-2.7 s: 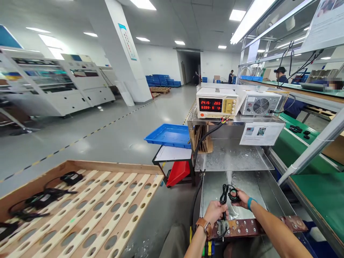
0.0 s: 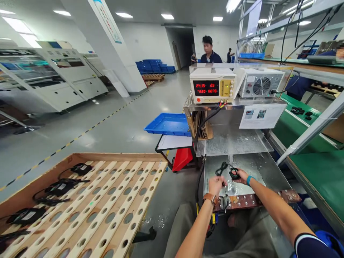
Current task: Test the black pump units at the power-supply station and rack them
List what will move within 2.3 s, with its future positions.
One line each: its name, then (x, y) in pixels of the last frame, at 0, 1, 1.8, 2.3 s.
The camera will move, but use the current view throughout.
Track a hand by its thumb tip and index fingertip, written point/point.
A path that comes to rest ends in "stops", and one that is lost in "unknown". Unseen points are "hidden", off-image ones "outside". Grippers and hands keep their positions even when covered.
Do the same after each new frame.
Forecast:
left hand: (227, 177)/(225, 183) (239, 176)/(235, 167) (238, 174)/(234, 169) (236, 173)/(233, 170)
right hand: (232, 174)/(233, 173) (240, 163)/(235, 175) unknown

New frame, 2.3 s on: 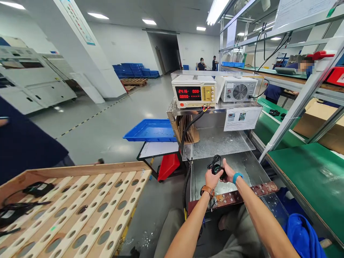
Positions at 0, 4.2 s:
left hand: (222, 170)/(219, 169) outside
right hand: (224, 159)/(219, 171) (228, 185)/(232, 178)

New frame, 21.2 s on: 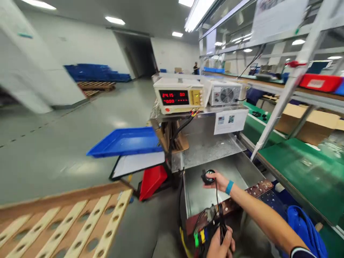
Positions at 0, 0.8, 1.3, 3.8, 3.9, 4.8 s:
black pump unit with cable: (210, 177) (214, 181) (216, 179) stops
left hand: (230, 229)/(233, 233) (214, 190)/(212, 194) (216, 193)/(213, 201) stops
right hand: (207, 176)/(207, 174) (210, 182)/(212, 178) (212, 179)/(213, 178) (212, 178)/(214, 175) stops

